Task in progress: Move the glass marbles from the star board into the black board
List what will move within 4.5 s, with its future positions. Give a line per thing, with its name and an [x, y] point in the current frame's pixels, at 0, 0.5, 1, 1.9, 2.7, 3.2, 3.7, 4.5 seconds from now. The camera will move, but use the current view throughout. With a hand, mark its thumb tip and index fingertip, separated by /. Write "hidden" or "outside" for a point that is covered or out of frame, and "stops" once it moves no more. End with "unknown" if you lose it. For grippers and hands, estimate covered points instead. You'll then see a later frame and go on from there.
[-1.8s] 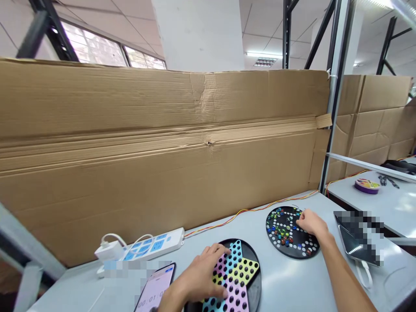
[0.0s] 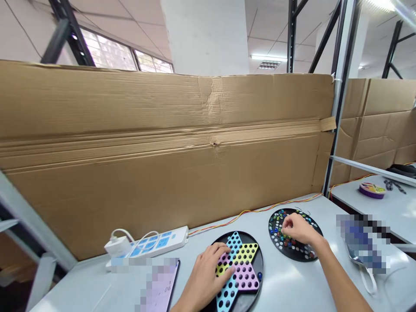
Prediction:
right hand: [285, 232]/[286, 234] [281, 241]/[284, 244] [267, 228]/[268, 237] [259, 244]/[261, 246] [273, 229]/[271, 229] [271, 223]/[269, 228] [298, 222]/[299, 225] [291, 219]/[283, 214]

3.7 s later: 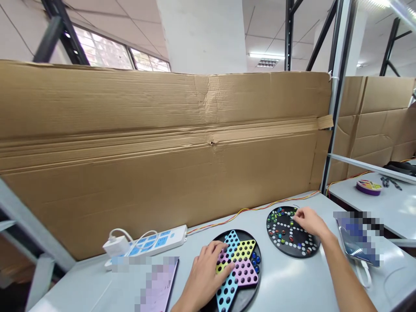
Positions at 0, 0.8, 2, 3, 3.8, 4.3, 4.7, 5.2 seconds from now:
right hand: [296, 220]/[297, 223] [289, 217]/[281, 212] [273, 212]/[270, 211] [280, 203]/[275, 212] [283, 229]/[282, 231] [282, 206]/[281, 205] [280, 237]/[285, 234] [267, 226]/[268, 231]

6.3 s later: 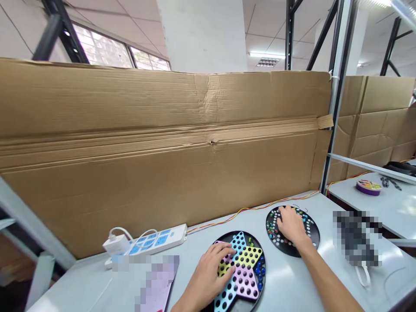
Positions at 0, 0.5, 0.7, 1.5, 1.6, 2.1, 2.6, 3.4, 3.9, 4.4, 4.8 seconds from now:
right hand: [280, 219]/[277, 215] [300, 202]/[295, 201] [306, 204]/[302, 204] [302, 212]/[301, 214] [302, 211]/[301, 213] [253, 234]/[248, 233] [249, 243]/[240, 234] [298, 216]/[290, 208] [293, 213]/[289, 212] [256, 233]/[253, 233] [252, 243]/[248, 241]

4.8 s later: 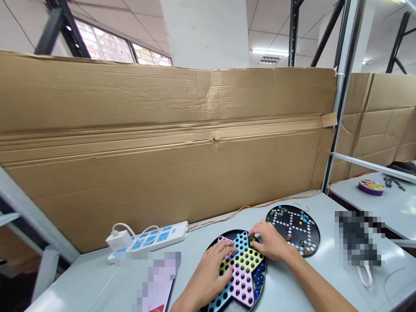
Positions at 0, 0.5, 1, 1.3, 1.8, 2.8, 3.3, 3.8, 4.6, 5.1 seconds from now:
round star-pattern checkers board: [234, 270] [233, 269] [233, 264] [233, 264] [233, 264] [234, 265] [237, 267] [237, 267] [236, 253] [235, 252]
left hand: [226, 270]/[238, 254] [225, 269]/[238, 253] [229, 258]/[234, 247] [229, 257]/[234, 248] [229, 257]/[234, 249] [229, 258]/[233, 251] [228, 262]/[241, 249] [236, 276]/[241, 248] [225, 258]/[226, 248] [226, 258]/[228, 252]
right hand: [253, 241]/[249, 239] [284, 207]/[279, 205] [274, 230]/[271, 226] [274, 227]/[268, 226] [274, 224]/[270, 224] [272, 236]/[269, 237] [253, 236]/[251, 237] [262, 223]/[260, 227] [287, 247]/[285, 241] [259, 233]/[257, 232]

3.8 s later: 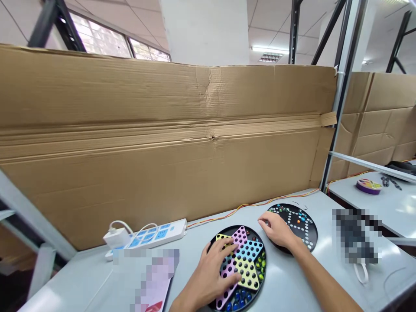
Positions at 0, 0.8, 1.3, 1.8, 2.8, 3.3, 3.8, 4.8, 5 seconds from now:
round star-pattern checkers board: [235, 264] [234, 250] stops
left hand: [234, 273]/[239, 246] [223, 255]/[224, 246] [225, 255]/[226, 250] stops
right hand: [261, 221]/[258, 225] [285, 245]/[283, 239] [258, 231]/[256, 230] [282, 215]/[288, 221] [295, 223]/[289, 215] [286, 209]/[280, 208] [282, 211]/[277, 211] [301, 202]/[295, 200] [300, 207]/[294, 204]

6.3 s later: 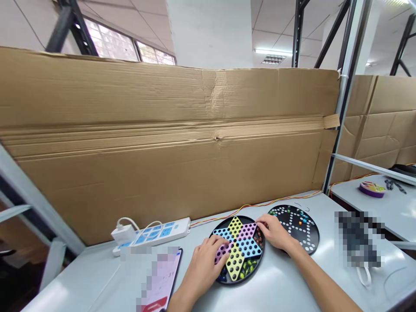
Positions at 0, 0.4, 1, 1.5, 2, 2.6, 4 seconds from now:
right hand: [258, 224]/[254, 228] [287, 201]/[281, 200] [278, 231]/[279, 231] [274, 216]/[272, 218] [268, 221]/[264, 220] [266, 218]/[261, 215] unknown

